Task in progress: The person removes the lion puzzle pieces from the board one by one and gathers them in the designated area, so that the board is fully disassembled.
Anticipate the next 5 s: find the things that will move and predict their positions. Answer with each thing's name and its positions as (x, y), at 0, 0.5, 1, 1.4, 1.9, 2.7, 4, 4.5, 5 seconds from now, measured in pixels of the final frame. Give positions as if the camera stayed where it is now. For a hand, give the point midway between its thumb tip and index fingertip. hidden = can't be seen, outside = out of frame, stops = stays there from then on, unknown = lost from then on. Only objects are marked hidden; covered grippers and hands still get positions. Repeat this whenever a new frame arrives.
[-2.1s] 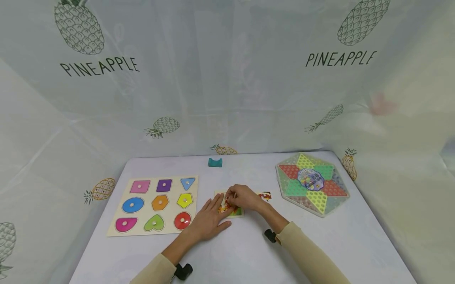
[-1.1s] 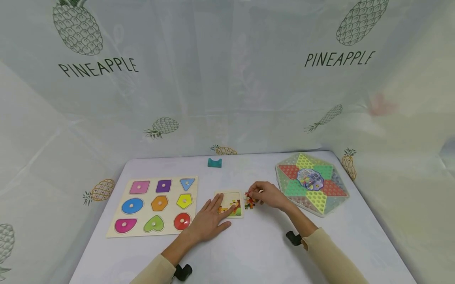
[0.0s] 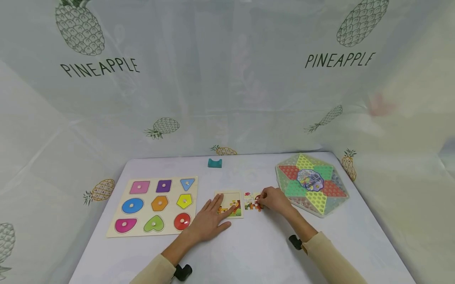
lion puzzle edge piece, cream and brown: (237, 204) (237, 204) (237, 204) (237, 204) (237, 204) (237, 203) (236, 203) (241, 200) (265, 201)
right hand: (262, 204) (261, 206) (261, 206) (260, 205) (248, 202) (236, 206) (236, 205) (243, 201) (266, 202)

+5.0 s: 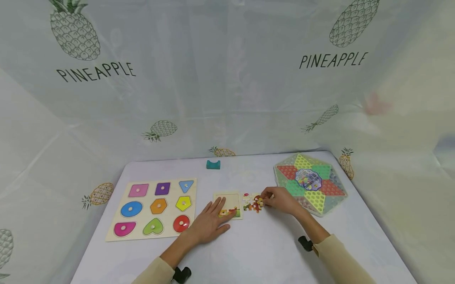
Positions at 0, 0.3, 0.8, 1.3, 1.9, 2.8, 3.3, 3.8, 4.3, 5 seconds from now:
right hand: (265, 202) (269, 205) (269, 206) (269, 207) (269, 207) (266, 204) (236, 206) (221, 212) stops

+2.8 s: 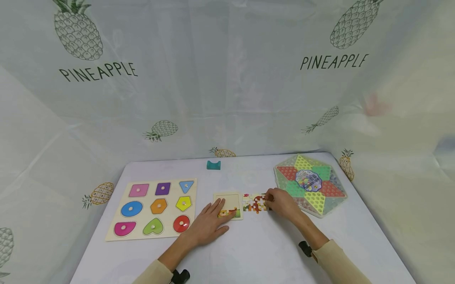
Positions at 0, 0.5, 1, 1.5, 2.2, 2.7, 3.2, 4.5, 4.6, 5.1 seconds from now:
lion puzzle corner piece, green and orange: hidden (219, 214) (219, 214) (220, 214) (220, 213) (220, 213) (235, 207) (248, 216) stops
right hand: (267, 205) (236, 206) (221, 212) (222, 211) (220, 213) (219, 213) (235, 203) (248, 216) stops

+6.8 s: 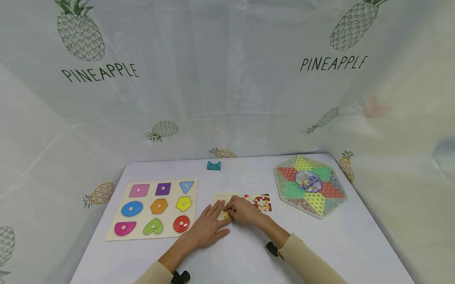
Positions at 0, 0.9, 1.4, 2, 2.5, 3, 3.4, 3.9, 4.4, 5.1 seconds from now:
lion puzzle edge piece, yellow and green: (227, 214) (226, 214) (237, 211) (259, 214) (259, 217) (258, 218) (258, 218) (258, 217) (258, 218) hidden
right hand: (227, 214) (226, 216) (238, 207) (261, 214) (261, 219) (262, 218) (261, 218) (261, 219) (261, 219) (241, 215)

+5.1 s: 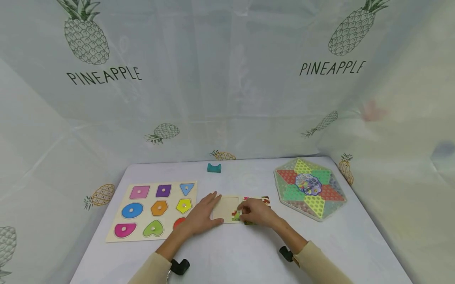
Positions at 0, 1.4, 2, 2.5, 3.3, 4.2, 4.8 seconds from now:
lion puzzle corner piece, green with red-brown patch: (236, 216) (236, 216) (236, 216) (259, 216) (269, 220) stops
right hand: (241, 218) (236, 217) (237, 215) (259, 212) (272, 218) stops

